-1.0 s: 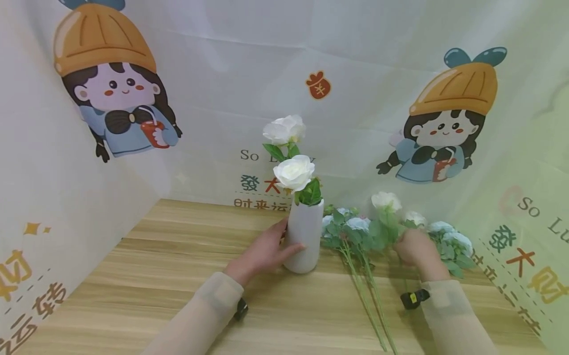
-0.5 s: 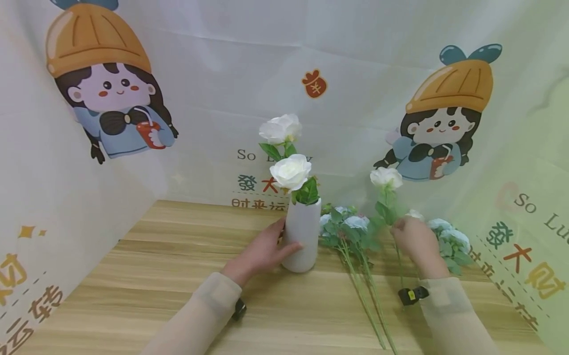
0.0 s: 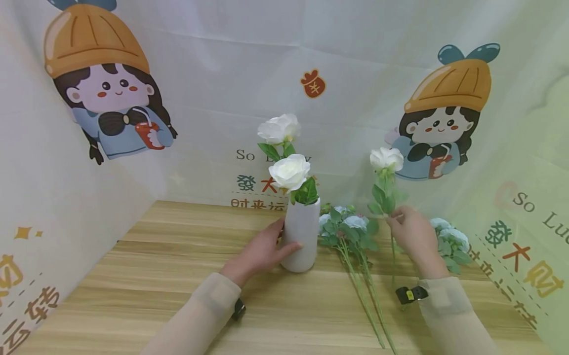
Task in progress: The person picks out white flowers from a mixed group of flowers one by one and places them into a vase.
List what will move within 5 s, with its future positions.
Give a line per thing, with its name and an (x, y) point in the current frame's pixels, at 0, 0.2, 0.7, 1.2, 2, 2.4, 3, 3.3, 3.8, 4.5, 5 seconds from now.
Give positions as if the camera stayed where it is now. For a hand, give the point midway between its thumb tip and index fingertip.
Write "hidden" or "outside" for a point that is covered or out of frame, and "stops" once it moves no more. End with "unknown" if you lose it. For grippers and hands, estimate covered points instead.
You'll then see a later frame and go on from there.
white rose with leafy stem: (387, 168) (388, 161) (381, 160) (390, 153) (397, 139) (411, 128) (447, 138) (421, 135) (366, 134) (315, 148) (306, 148)
right hand: (375, 214) (374, 211) (374, 203) (372, 196) (365, 183) (360, 177) (353, 173) (339, 178) (320, 183) (311, 187) (306, 190)

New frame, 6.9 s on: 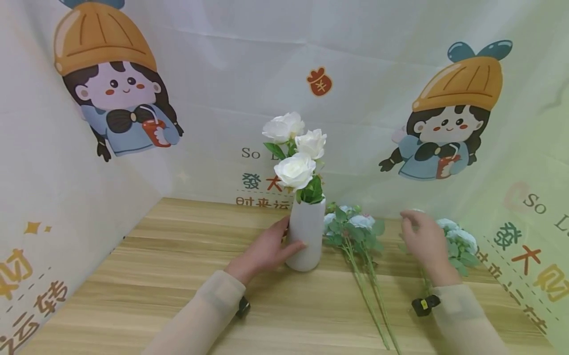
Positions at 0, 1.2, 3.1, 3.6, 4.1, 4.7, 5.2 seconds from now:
white rose with leafy stem: hidden hidden hidden (415, 180) (417, 162) (418, 156) (421, 154)

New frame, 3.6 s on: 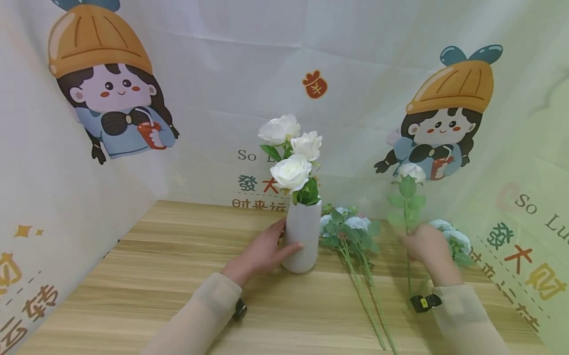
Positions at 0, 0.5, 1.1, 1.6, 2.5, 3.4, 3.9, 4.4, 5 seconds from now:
white rose with leafy stem: (410, 181) (412, 163) (412, 157) (415, 155) (401, 146) (390, 140) (407, 112) (430, 108) (448, 117)
right hand: (391, 240) (391, 231) (390, 220) (390, 217) (386, 208) (365, 195) (358, 181) (352, 175) (344, 173)

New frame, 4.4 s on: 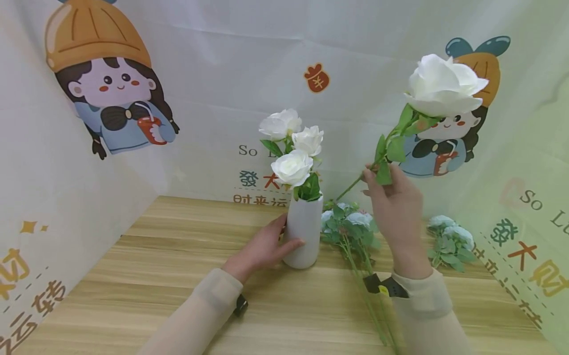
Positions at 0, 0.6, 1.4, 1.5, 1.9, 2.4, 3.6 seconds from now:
white rose with leafy stem: (435, 103) (453, 111) (383, 117) (369, 115) (348, 126) (355, 145) (334, 145)
right hand: (354, 171) (345, 169) (322, 177) (319, 179) (316, 189) (320, 182) (306, 191)

